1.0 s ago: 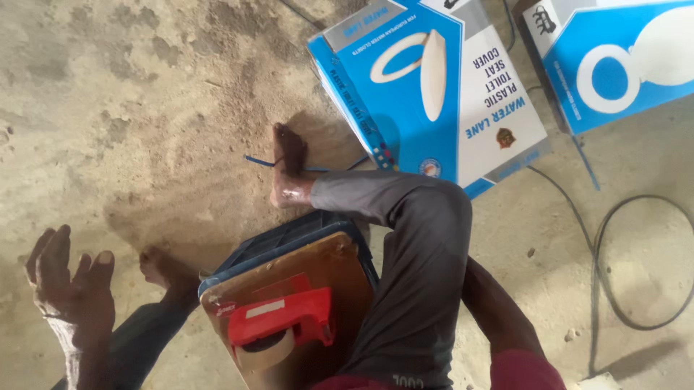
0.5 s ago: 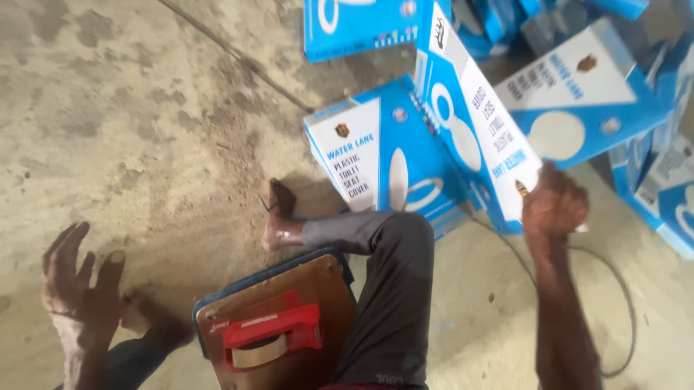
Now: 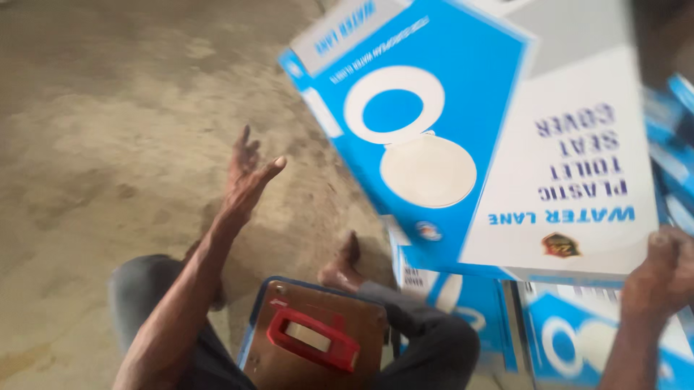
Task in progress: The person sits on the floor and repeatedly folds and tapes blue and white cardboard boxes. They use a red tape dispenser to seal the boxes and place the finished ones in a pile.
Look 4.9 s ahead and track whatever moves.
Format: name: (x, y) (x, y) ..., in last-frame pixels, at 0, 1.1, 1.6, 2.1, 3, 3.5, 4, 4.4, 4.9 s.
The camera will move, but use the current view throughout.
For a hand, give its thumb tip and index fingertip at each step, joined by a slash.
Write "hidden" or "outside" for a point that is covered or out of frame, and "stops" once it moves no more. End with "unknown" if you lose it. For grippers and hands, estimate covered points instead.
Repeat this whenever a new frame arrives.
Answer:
blue and white toilet seat cover box: (477, 141) (255, 191) (248, 189) (255, 191) (261, 192) (260, 192) (254, 191) (256, 187) (270, 186)
left hand: (283, 159)/(247, 124) (204, 177)/(202, 155) (207, 178)/(200, 152) (227, 179)/(222, 170) (241, 216)/(236, 213) (246, 218)/(217, 206) (243, 201)/(212, 200) (246, 203)/(214, 202) (193, 208)/(177, 186)
right hand: (650, 246)/(641, 243) (329, 152)/(329, 139) (262, 152)/(268, 157) (274, 164)/(279, 162) (275, 150)/(290, 146) (278, 142)/(293, 144) (357, 164)/(360, 170) (339, 159)/(337, 137) (335, 148)/(325, 151)

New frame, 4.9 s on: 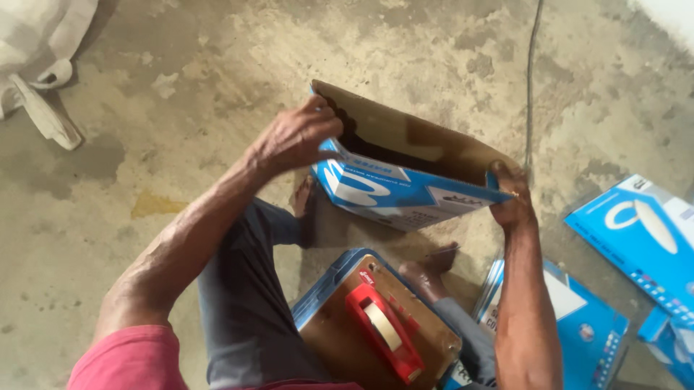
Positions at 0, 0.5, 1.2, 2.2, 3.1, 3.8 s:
blue and white toilet seat cover box: (407, 165) (431, 137) (416, 161) (413, 154) (393, 156) (399, 159)
left hand: (339, 154)/(336, 128) (297, 122)/(298, 84) (336, 162)/(335, 102) (337, 160)/(326, 115) (326, 127)/(314, 108) (369, 168)/(383, 134)
right hand: (495, 161)/(480, 158) (517, 163)/(517, 165) (508, 151)/(493, 152) (502, 144)/(490, 153) (406, 157)/(420, 156) (448, 186)/(471, 167)

